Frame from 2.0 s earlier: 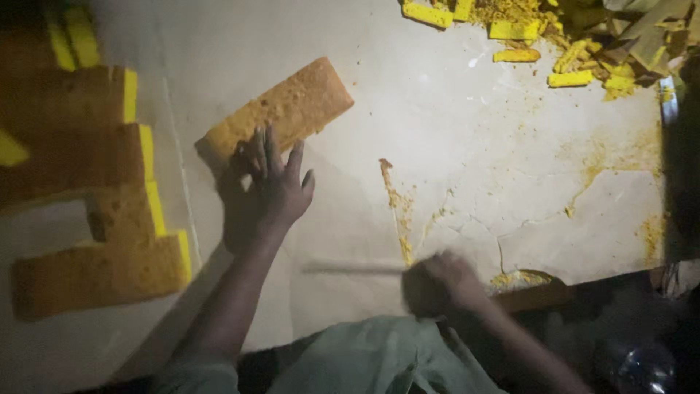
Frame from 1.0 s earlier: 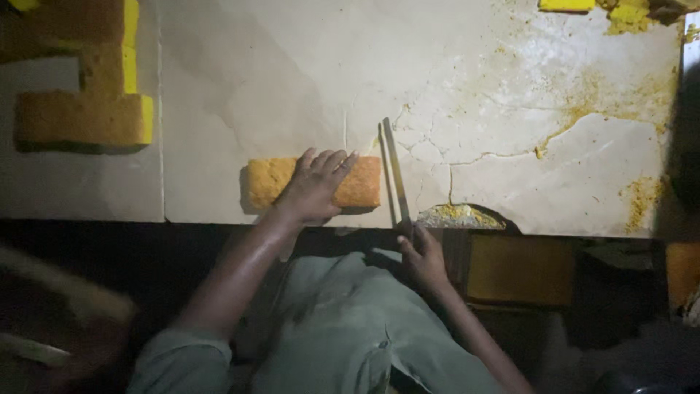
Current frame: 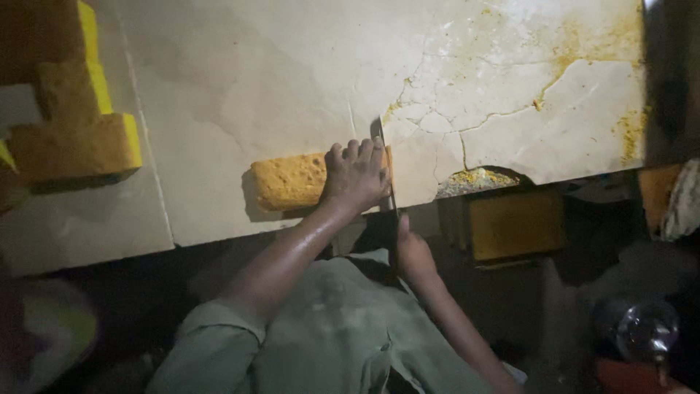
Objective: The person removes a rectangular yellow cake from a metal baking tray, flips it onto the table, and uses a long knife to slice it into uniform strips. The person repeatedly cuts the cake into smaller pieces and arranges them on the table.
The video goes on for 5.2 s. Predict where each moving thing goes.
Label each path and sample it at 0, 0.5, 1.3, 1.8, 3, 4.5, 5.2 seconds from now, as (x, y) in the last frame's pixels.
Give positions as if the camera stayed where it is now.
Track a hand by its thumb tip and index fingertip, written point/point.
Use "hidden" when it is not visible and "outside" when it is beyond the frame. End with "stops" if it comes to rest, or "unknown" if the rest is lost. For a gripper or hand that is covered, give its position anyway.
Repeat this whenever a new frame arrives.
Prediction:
long knife: (390, 192) (425, 215) (392, 190) (399, 209) (390, 202) (364, 150) (347, 134)
yellow cake end slice: (389, 173) (395, 68) (394, 26) stops
left hand: (384, 171)/(375, 138) (387, 150)/(384, 135) (378, 164)/(366, 132) (375, 166)/(363, 131) (364, 166)/(352, 133) (351, 162)/(338, 128) (342, 161)/(332, 127)
right hand: (402, 241)/(407, 221) (423, 267)/(430, 252) (403, 235)/(411, 237) (405, 241)/(407, 235) (401, 251)/(405, 224) (367, 216)/(381, 189) (347, 206)/(364, 181)

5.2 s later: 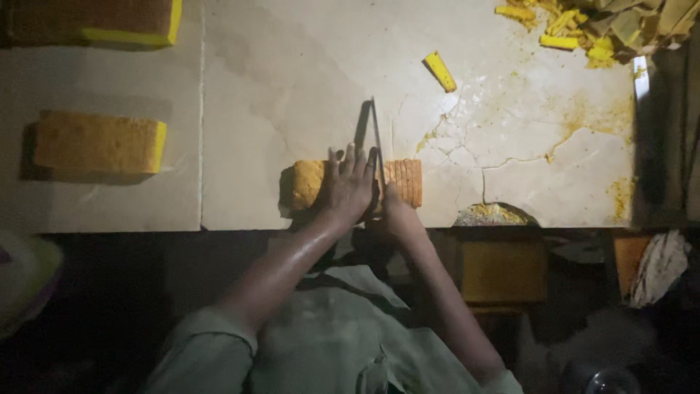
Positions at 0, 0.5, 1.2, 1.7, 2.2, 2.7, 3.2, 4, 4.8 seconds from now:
long knife: (380, 156) (379, 170) (371, 154) (370, 173) (365, 198) (372, 227) (356, 168) (366, 226) (352, 200)
left hand: (373, 179)/(371, 147) (372, 179)/(367, 148) (364, 174)/(362, 146) (364, 178)/(357, 147) (360, 182)/(353, 150) (358, 183)/(350, 154) (347, 173)/(343, 144) (350, 183)/(342, 151) (346, 183)/(338, 150)
right hand: (368, 221)/(386, 202) (367, 238)/(386, 207) (360, 210)/(375, 204) (358, 240)/(375, 217) (359, 270)/(376, 234) (358, 290)/(377, 240) (361, 200)/(352, 208) (369, 266)/(376, 253) (356, 260)/(366, 230)

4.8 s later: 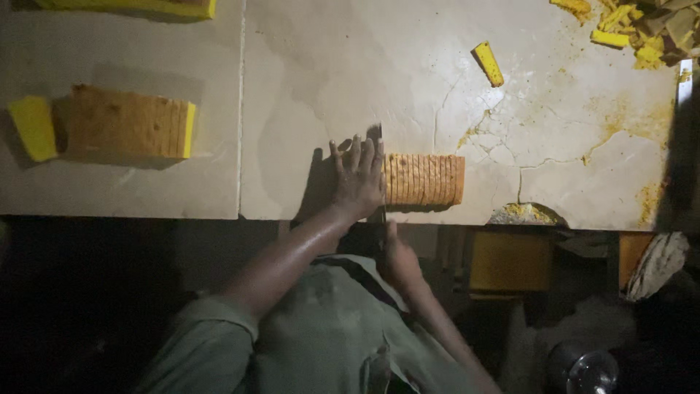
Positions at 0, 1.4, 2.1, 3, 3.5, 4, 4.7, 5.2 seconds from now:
long knife: (384, 190) (377, 149) (367, 138) (374, 218) (363, 167) (354, 136) (350, 144) (351, 217)
left hand: (382, 173)/(376, 139) (366, 164)/(368, 134) (358, 165)/(357, 137) (357, 176)/(353, 139) (350, 168)/(347, 131) (342, 162)/(347, 126) (331, 162)/(330, 132) (338, 175)/(336, 140)
right hand: (386, 251)/(397, 221) (381, 184)/(364, 202) (353, 191)/(364, 179) (356, 274)/(386, 262) (373, 207)/(367, 227) (336, 198)/(352, 182) (339, 208)/(349, 185) (331, 267)/(356, 257)

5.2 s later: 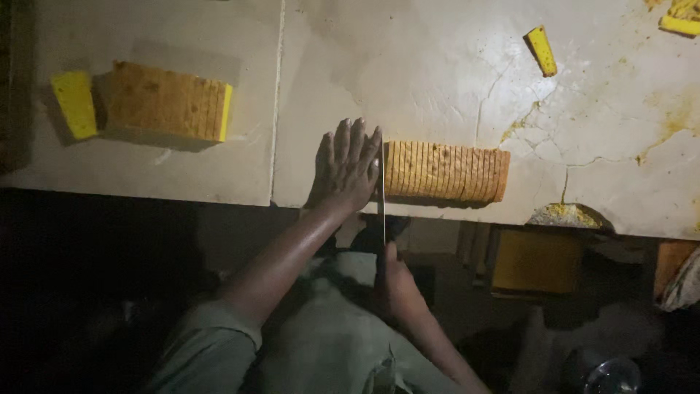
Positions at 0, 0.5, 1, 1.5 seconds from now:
rectangular yellow cake loaf: (435, 172) (435, 172) (435, 172) (411, 158)
long knife: (384, 209) (426, 132) (546, 163) (473, 101)
yellow cake end slice: hidden (362, 158) (335, 112) outside
left hand: (374, 165)/(374, 127) (363, 150)/(349, 137) (355, 125)/(336, 107) (377, 185)/(365, 145)
right hand: (362, 259)/(386, 250) (397, 212)/(416, 193) (503, 224)/(518, 205) (472, 162)/(475, 157)

